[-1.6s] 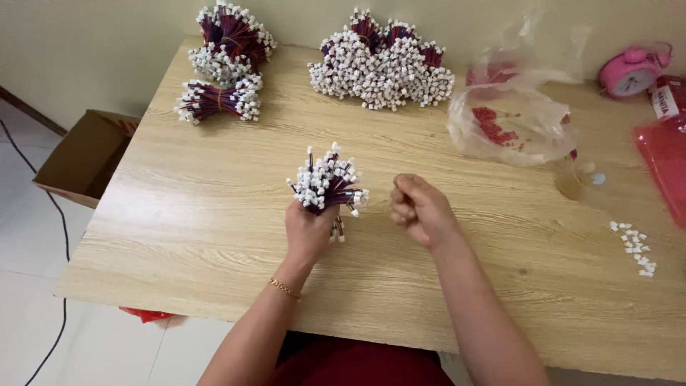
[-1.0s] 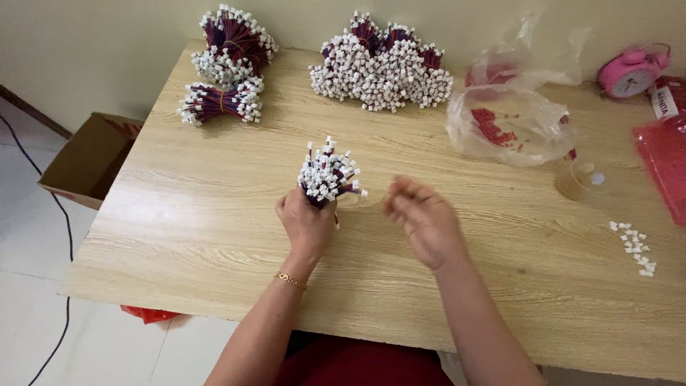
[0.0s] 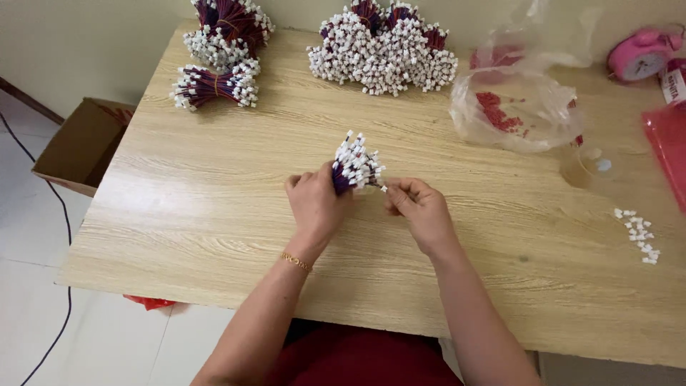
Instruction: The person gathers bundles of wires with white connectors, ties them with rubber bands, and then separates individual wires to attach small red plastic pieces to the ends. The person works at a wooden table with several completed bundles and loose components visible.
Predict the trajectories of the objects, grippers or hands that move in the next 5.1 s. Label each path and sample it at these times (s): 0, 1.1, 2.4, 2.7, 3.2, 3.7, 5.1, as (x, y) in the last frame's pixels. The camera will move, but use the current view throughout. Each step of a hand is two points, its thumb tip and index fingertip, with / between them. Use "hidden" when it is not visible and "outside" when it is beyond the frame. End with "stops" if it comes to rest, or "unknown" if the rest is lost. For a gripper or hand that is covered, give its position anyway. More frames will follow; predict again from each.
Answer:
bundle of red and blue wires with white connectors: (347, 175) (370, 173) (362, 169) stops
thin yellow rubber band: hidden hidden hidden hidden (397, 178) (407, 181) (618, 158)
left hand: (349, 191)/(335, 168) (372, 181)/(360, 174) (373, 197)/(368, 138) (388, 188)/(391, 181) (397, 189)/(392, 190) (391, 182)/(388, 179) (368, 202)/(354, 155)
right hand: (387, 189)/(387, 184) (395, 186)/(404, 188) (409, 187)/(408, 182) (407, 187)/(408, 182) (398, 184)/(401, 175) (412, 184)/(416, 156) (620, 161)/(629, 155)

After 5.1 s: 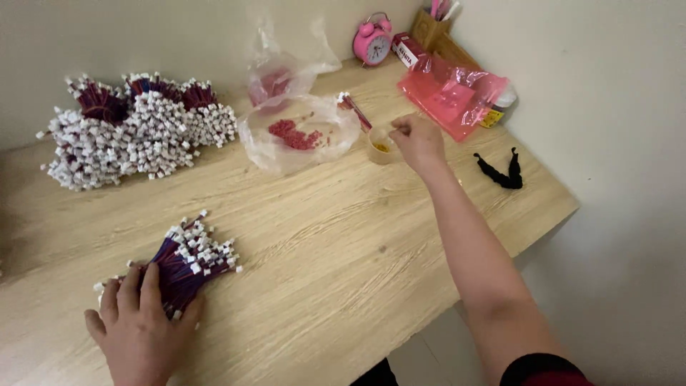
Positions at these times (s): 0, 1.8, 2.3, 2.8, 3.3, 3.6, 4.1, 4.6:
wide clear plastic bag with a few red pieces: (299, 133) (340, 125) (307, 113) (364, 109) stops
clear plastic bag full of red pieces: (279, 77) (279, 77) (279, 77) (279, 77) (279, 77) (268, 91) (268, 98) (269, 107)
left hand: (201, 301)/(151, 265) (201, 298)/(147, 276) (138, 315)/(76, 315) (119, 314)/(115, 295) (142, 328)/(129, 315) (151, 324)/(137, 313) (141, 314)/(129, 303) (145, 314)/(132, 303)
right hand: (390, 134)/(393, 126) (306, 127)/(304, 126) (309, 142)/(292, 123) (303, 143)/(299, 135) (310, 64)/(298, 47) (266, 98)/(268, 107) (246, 88)/(249, 94) (270, 102)/(255, 95)

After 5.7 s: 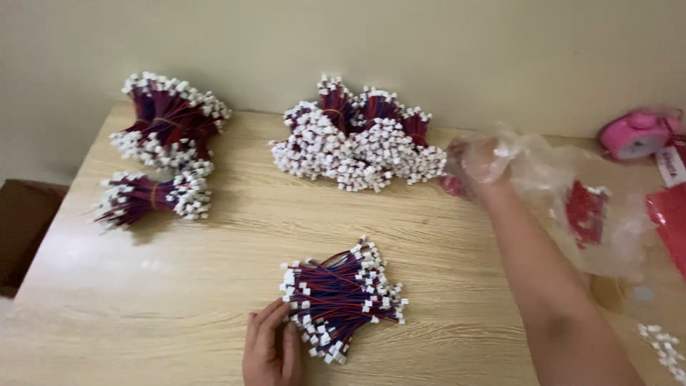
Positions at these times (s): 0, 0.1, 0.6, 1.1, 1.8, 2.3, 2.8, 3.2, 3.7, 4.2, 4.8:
handful of small red plastic pieces: hidden hidden (531, 144) (556, 271) (501, 349) stops
single red and blue wire with white ends: hidden hidden hidden hidden hidden hidden hidden hidden (353, 361) (332, 376) outside
left hand: (290, 325)/(287, 306) (290, 325)/(288, 305) (287, 325)/(284, 305) (294, 326)/(295, 305) (295, 330)/(293, 315) (298, 338)/(295, 323) (309, 324)/(307, 311) (310, 342)/(309, 323) (319, 364)/(327, 362) (311, 382)/(319, 383) outside
right hand: (491, 140)/(484, 144) (486, 130)/(462, 134) (527, 124)/(533, 128) (547, 235)/(545, 239) (507, 312)/(509, 305) (520, 334)/(522, 327) (502, 362)/(502, 356) (453, 385)/(456, 367) outside/(430, 383) outside outside

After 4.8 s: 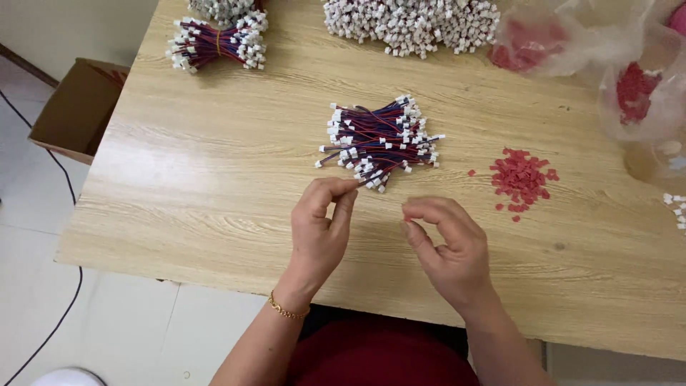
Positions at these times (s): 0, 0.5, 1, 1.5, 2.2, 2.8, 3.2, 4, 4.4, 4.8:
single red and blue wire with white ends: (381, 174) (386, 209) (391, 213) (401, 221) (404, 229) (389, 231) (395, 233) stops
single red and blue wire with white ends: hidden hidden hidden hidden hidden hidden hidden (401, 185) (402, 197) (403, 200)
left hand: (352, 187)/(358, 180) (364, 210)/(356, 194) (365, 211)/(356, 193) (371, 217)/(366, 196) (375, 228)/(371, 204) (347, 187)/(348, 174) (362, 163)/(363, 155) (361, 186)/(362, 176) (366, 192)/(368, 183) (372, 198)/(363, 178)
right hand: (405, 219)/(404, 207) (372, 214)/(367, 205) (374, 214)/(366, 203) (378, 222)/(373, 208) (381, 230)/(380, 224) (379, 230)/(373, 221) (483, 181)/(485, 174) (430, 193)/(438, 183) (386, 205)/(384, 196) (387, 205)/(387, 193)

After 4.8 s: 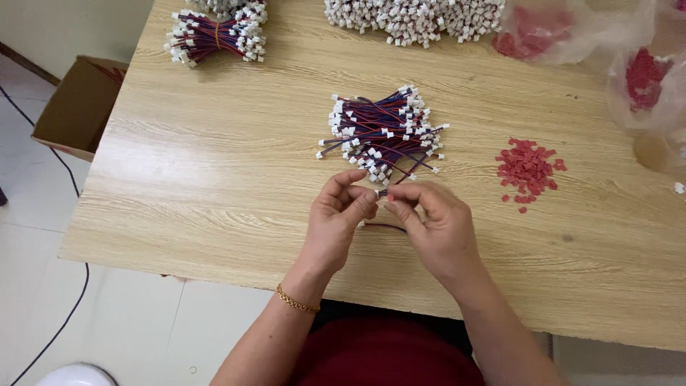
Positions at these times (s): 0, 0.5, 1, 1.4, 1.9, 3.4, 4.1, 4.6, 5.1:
single red and blue wire with white ends: (405, 196) (403, 205) (400, 226) (408, 229) (402, 227) stops
single red and blue wire with white ends: (409, 173) (409, 173) (409, 173) (409, 173) (405, 182) (404, 214) (401, 224) stops
left hand: (373, 195)/(364, 174) (378, 204)/(373, 182) (380, 229)/(380, 195) (378, 224)/(380, 215) (381, 202)/(373, 193) (375, 207)/(371, 193) (384, 226)/(381, 209) (326, 152)/(323, 140) (322, 156)/(326, 146)
right hand: (389, 201)/(388, 190) (384, 208)/(381, 198) (382, 233)/(382, 223) (440, 211)/(440, 201) (502, 205)/(507, 200) (384, 210)/(381, 199) (382, 228)/(382, 223) (505, 201)/(506, 192) (525, 217)/(526, 209)

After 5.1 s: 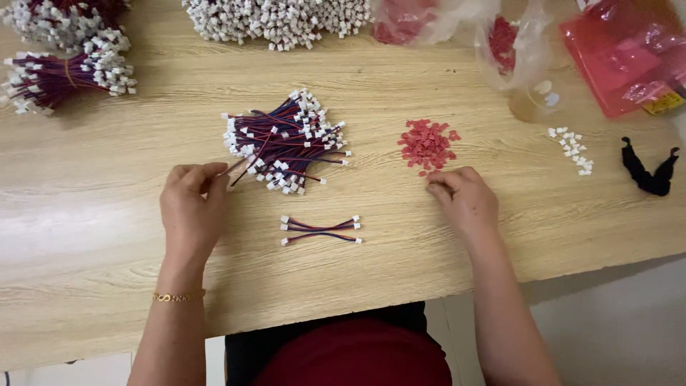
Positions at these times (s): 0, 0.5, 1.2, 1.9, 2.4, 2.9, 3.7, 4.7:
single red and blue wire with white ends: (249, 158) (268, 174) (323, 191) (323, 198) (320, 215) (323, 216) (328, 221) (317, 210)
single red and blue wire with white ends: (254, 157) (254, 157) (254, 157) (254, 157) (254, 157) (254, 157) (254, 157) (267, 166)
left hand: (221, 178)/(221, 167) (251, 193)/(247, 178) (283, 213)/(282, 201) (278, 211)/(280, 200) (281, 217)/(277, 200) (286, 216)/(280, 200) (284, 225)/(280, 205) (263, 194)/(256, 184)
right hand: (432, 188)/(432, 181) (425, 177)/(428, 176) (305, 226)/(301, 208) (284, 214)/(276, 203) (289, 221)/(278, 211) (291, 217)/(287, 207) (312, 225)/(309, 217) (375, 192)/(379, 176)

